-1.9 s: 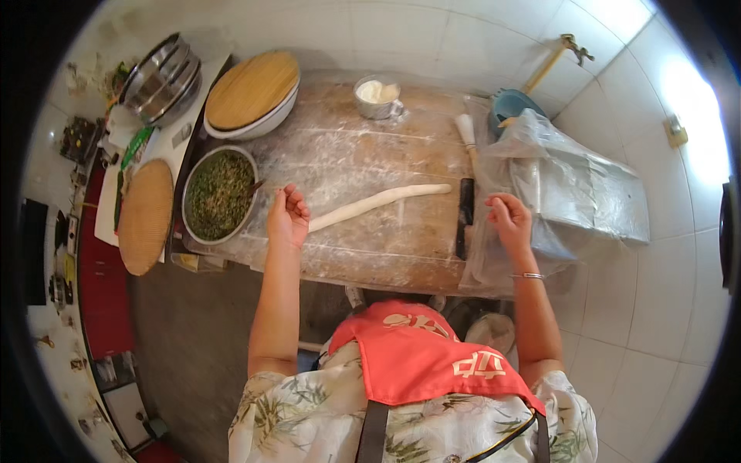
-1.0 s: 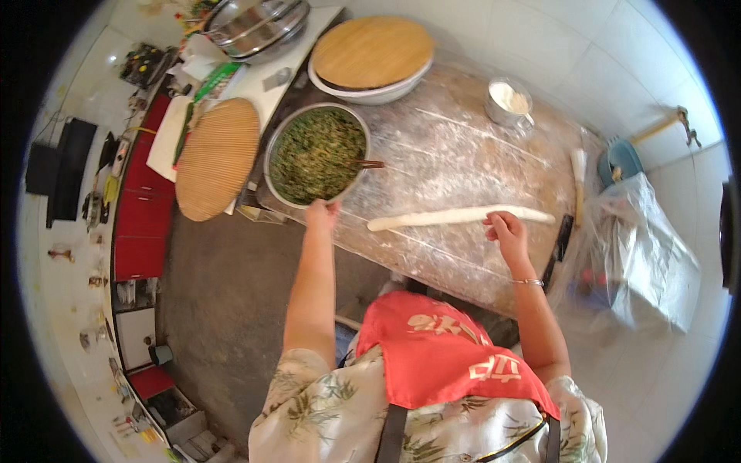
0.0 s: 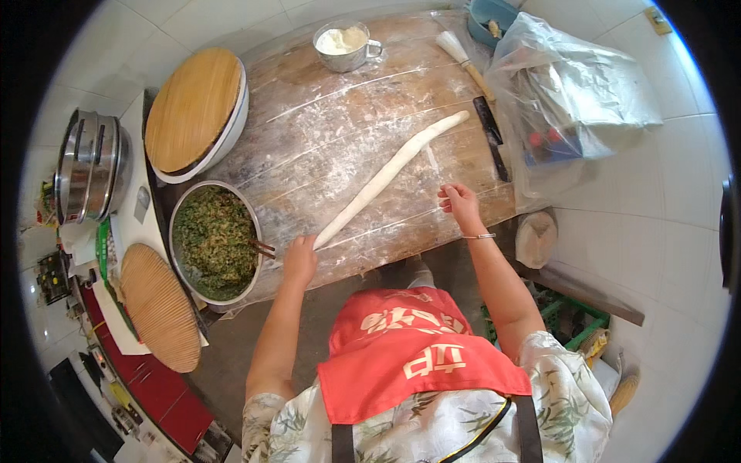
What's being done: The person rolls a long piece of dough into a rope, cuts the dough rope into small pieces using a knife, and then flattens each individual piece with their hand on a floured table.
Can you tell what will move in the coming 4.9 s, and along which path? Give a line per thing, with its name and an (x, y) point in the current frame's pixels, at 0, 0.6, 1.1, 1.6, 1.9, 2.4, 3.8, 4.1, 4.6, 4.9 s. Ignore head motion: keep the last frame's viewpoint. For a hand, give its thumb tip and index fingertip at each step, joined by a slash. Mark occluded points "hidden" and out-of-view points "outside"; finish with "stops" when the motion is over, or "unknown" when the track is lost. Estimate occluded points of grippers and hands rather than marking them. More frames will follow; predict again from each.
long dough rope: (389, 172) (378, 186) (359, 218) (353, 191) (354, 198) (356, 184) (358, 203) (354, 174) (353, 181) (351, 180)
black kitchen knife: (491, 133) (491, 133) (491, 133) (491, 133) (491, 133) (491, 133) (491, 133) (491, 133) (487, 139) (493, 156)
left hand: (313, 252)/(314, 234) (346, 232)/(340, 208) (346, 230)/(334, 209) (381, 176)/(374, 153) (387, 192)/(379, 167) (354, 165)/(345, 146) (342, 212)/(327, 193) (332, 169)/(318, 155) (409, 157)/(405, 138) (447, 139)/(445, 125)
right hand: (446, 186)/(441, 189) (427, 153)/(418, 135) (420, 208)/(413, 183) (399, 163)/(397, 139) (416, 167)/(417, 139) (367, 158)/(365, 134) (440, 164)/(440, 140) (433, 121)/(438, 99) (495, 177)/(503, 168) (494, 172)/(501, 173)

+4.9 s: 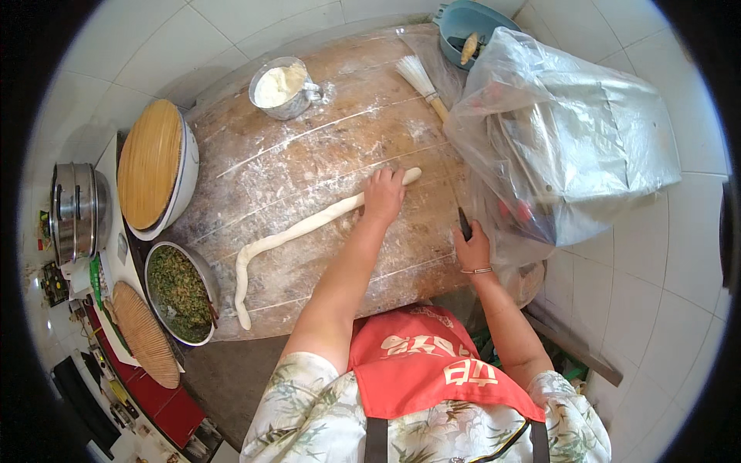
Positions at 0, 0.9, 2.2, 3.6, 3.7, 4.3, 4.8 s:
long dough rope: (310, 223) (303, 229) (298, 232) (295, 232) (293, 234) (287, 237) (282, 238)
black kitchen knife: (459, 208) (422, 176) (407, 187) (407, 189) (407, 194) (398, 193) (381, 195)
left hand: (404, 189)/(402, 172) (379, 186)/(384, 170) (377, 188)/(373, 176) (370, 205)/(377, 195) (369, 206)/(376, 196) (356, 200)/(350, 192) (355, 218)/(352, 201)
right hand: (456, 230)/(465, 229) (438, 209)/(453, 212) (424, 216)/(435, 217) (422, 223)/(437, 227) (423, 228)/(438, 231) (411, 228)/(424, 230) (399, 225)/(411, 228)

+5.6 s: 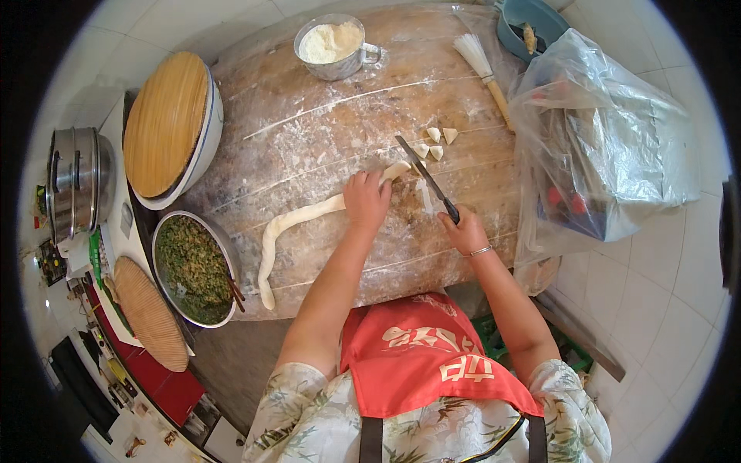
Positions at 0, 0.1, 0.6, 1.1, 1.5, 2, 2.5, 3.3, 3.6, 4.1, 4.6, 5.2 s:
long dough rope: (307, 213) (305, 214) (302, 215) (300, 215) (289, 219) (292, 223) (288, 224) (283, 225) (285, 228) (283, 229) (290, 229) (290, 229)
black kitchen knife: (427, 177) (420, 183) (412, 176) (402, 188) (389, 188) (388, 184) (382, 198) (369, 178) (369, 210) (356, 174) (478, 168) (467, 164)
bunch of small dough pieces: (434, 145) (434, 145) (434, 145) (434, 145) (434, 145) (434, 145) (434, 145) (434, 145) (434, 145) (434, 145) (434, 145) (399, 148)
left hand: (388, 183)/(380, 174) (386, 183)/(379, 174) (378, 207)/(382, 189) (372, 201)/(366, 188) (362, 193)/(353, 184) (362, 220)/(364, 199) (357, 214)/(350, 202) (343, 228)/(337, 207) (346, 230)/(349, 213) (352, 233)/(343, 216) (384, 210)/(383, 191) (407, 207)/(418, 188)
right hand: (438, 216)/(450, 220) (435, 219)/(449, 223) (427, 213)/(439, 216) (421, 220)/(434, 222) (413, 220)/(427, 222) (409, 219)/(426, 222) (406, 226)/(421, 227) (390, 212)/(405, 215) (398, 237)/(416, 235) (382, 199)/(396, 197) (464, 199)/(466, 216) (457, 199)/(461, 214)

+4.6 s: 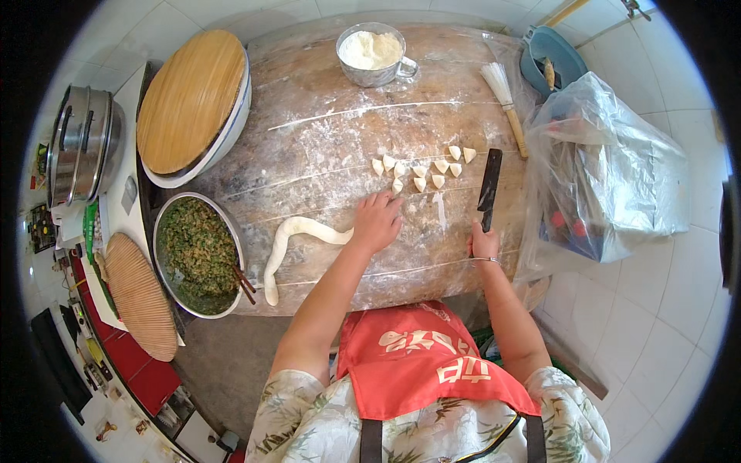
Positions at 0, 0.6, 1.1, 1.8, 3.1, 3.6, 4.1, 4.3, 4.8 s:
long dough rope: (303, 226) (303, 226) (302, 224) (364, 235) (351, 240) (355, 273) (365, 268) (362, 262) (370, 255)
black kitchen knife: (490, 188) (481, 183) (480, 168) (502, 183) (499, 190) stops
bunch of small dough pieces: (421, 169) (417, 159) (406, 137) stops
left hand: (398, 218)/(400, 199) (420, 217)/(432, 200) (361, 234)/(361, 211) (372, 245)/(367, 223) (324, 261)/(320, 243) (372, 290)/(359, 265) (367, 287)/(355, 261) (362, 276)/(347, 250) (393, 267)/(384, 240)
right hand: (472, 216)/(472, 232) (467, 214)/(468, 229) (466, 201)/(469, 216) (496, 217)/(501, 220) (416, 238)/(418, 209) (405, 283)/(396, 257) (433, 268)/(440, 236) (440, 235)/(458, 207) (431, 266)/(441, 233)

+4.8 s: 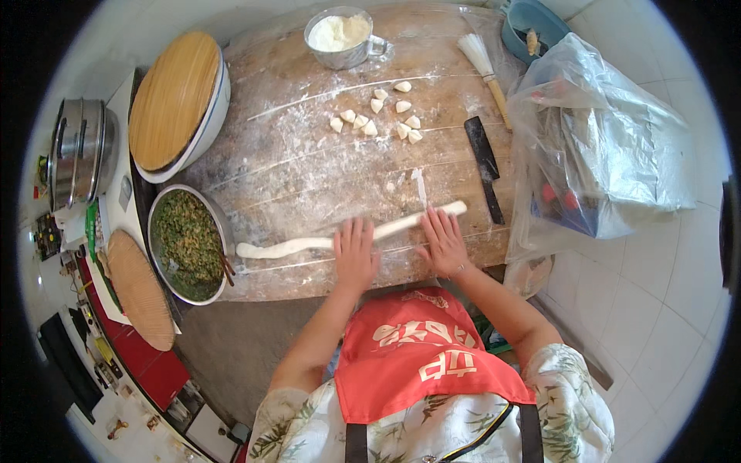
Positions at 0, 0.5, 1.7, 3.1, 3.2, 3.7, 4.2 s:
long dough rope: (353, 237) (347, 213) (350, 216) (333, 224) (333, 224) (328, 225) (326, 227)
black kitchen knife: (484, 163) (480, 155) (453, 208) (441, 197) (436, 209) (434, 197) (416, 195)
left hand: (378, 249)/(367, 221) (372, 203)/(359, 181) (422, 196)/(431, 186) (404, 208)/(413, 195) (404, 209)/(414, 194) (392, 196)/(387, 188) (387, 212)/(392, 198)
right hand: (417, 246)/(425, 211) (473, 190)/(490, 175) (465, 243)/(475, 244) (448, 233)/(457, 235) (447, 246)/(457, 247) (439, 234)/(450, 234) (426, 227)/(437, 229)

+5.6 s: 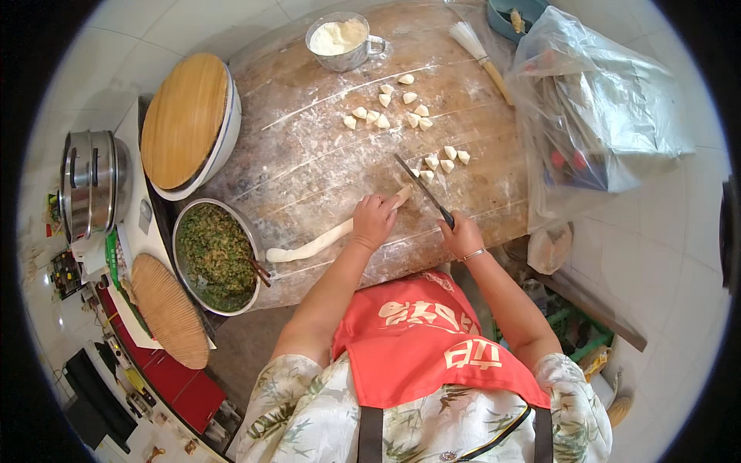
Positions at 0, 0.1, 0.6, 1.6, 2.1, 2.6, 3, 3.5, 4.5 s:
long dough rope: (343, 229) (343, 229) (337, 233) (333, 238) (324, 242) (324, 244) (323, 244) (325, 243) (321, 237)
black kitchen knife: (425, 190) (425, 198) (412, 195) (406, 201) (399, 197) (374, 195) (389, 211) (402, 213) (373, 188)
left hand: (393, 212)/(397, 200) (395, 214)/(398, 201) (382, 205)/(375, 196) (377, 222)/(379, 207) (364, 212)/(358, 202) (363, 219)/(357, 208) (363, 227)/(366, 215) (370, 226)/(360, 210) (353, 206)/(346, 194)
right hand: (437, 222)/(449, 225) (442, 231)/(453, 234) (427, 226)/(439, 228) (423, 234)/(437, 235) (412, 230)/(425, 231) (395, 224)/(408, 224) (408, 240)/(424, 240) (419, 240)/(433, 242) (396, 216)/(408, 216)

